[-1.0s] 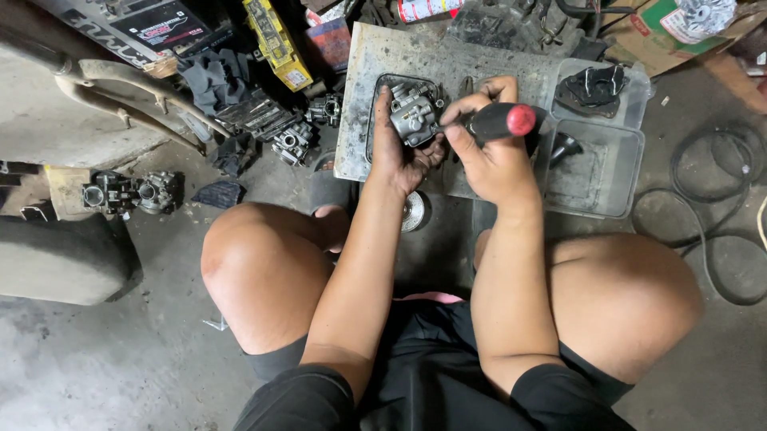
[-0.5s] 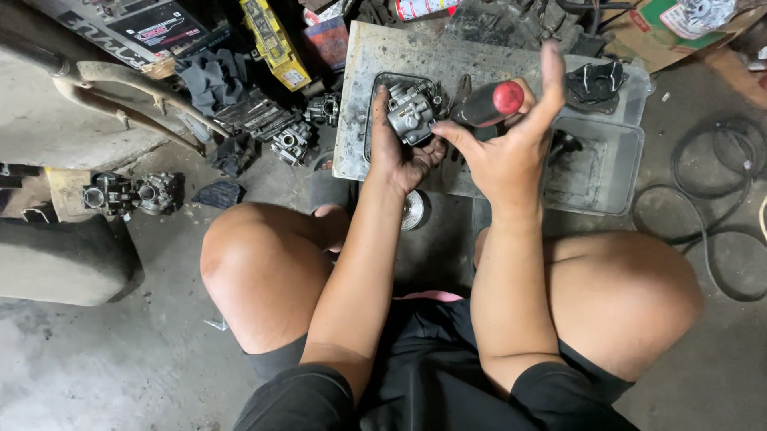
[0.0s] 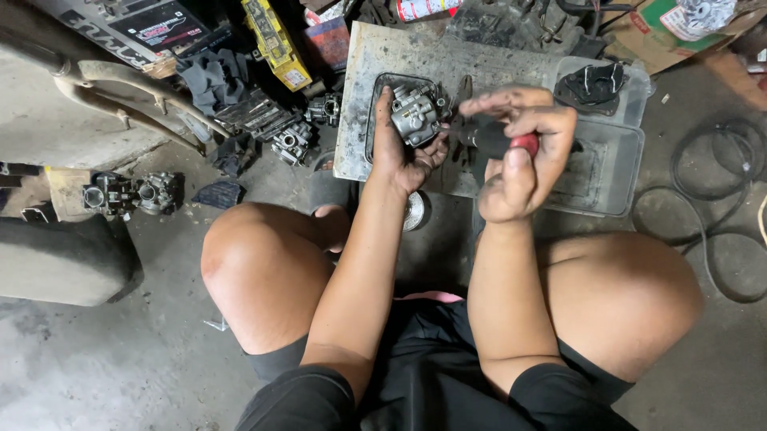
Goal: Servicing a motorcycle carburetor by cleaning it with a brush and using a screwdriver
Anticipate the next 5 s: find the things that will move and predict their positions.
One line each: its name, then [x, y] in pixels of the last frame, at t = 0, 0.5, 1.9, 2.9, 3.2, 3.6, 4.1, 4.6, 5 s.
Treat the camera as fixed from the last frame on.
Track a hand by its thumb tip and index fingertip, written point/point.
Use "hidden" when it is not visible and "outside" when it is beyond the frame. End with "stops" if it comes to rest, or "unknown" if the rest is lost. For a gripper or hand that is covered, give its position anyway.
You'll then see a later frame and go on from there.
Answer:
black and red screwdriver: [496, 140] [503, 156] [495, 151] [502, 127] [493, 129] [507, 135] [505, 137] [497, 138] [485, 136]
right hand: [515, 143]/[516, 129] [547, 149]/[512, 154] [555, 132]/[488, 137] [567, 123]/[512, 105] [517, 143]/[517, 105] [515, 143]/[546, 114] [563, 183]/[550, 123] [558, 132]/[519, 105] [525, 136]/[484, 116]

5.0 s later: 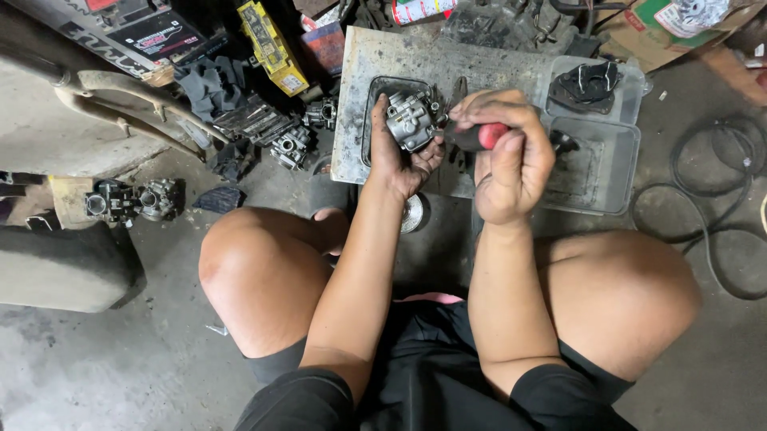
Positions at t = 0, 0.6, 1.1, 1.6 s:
right hand: [513, 135]/[472, 116] [521, 131]/[463, 123] [529, 125]/[470, 126] [544, 129]/[468, 121]

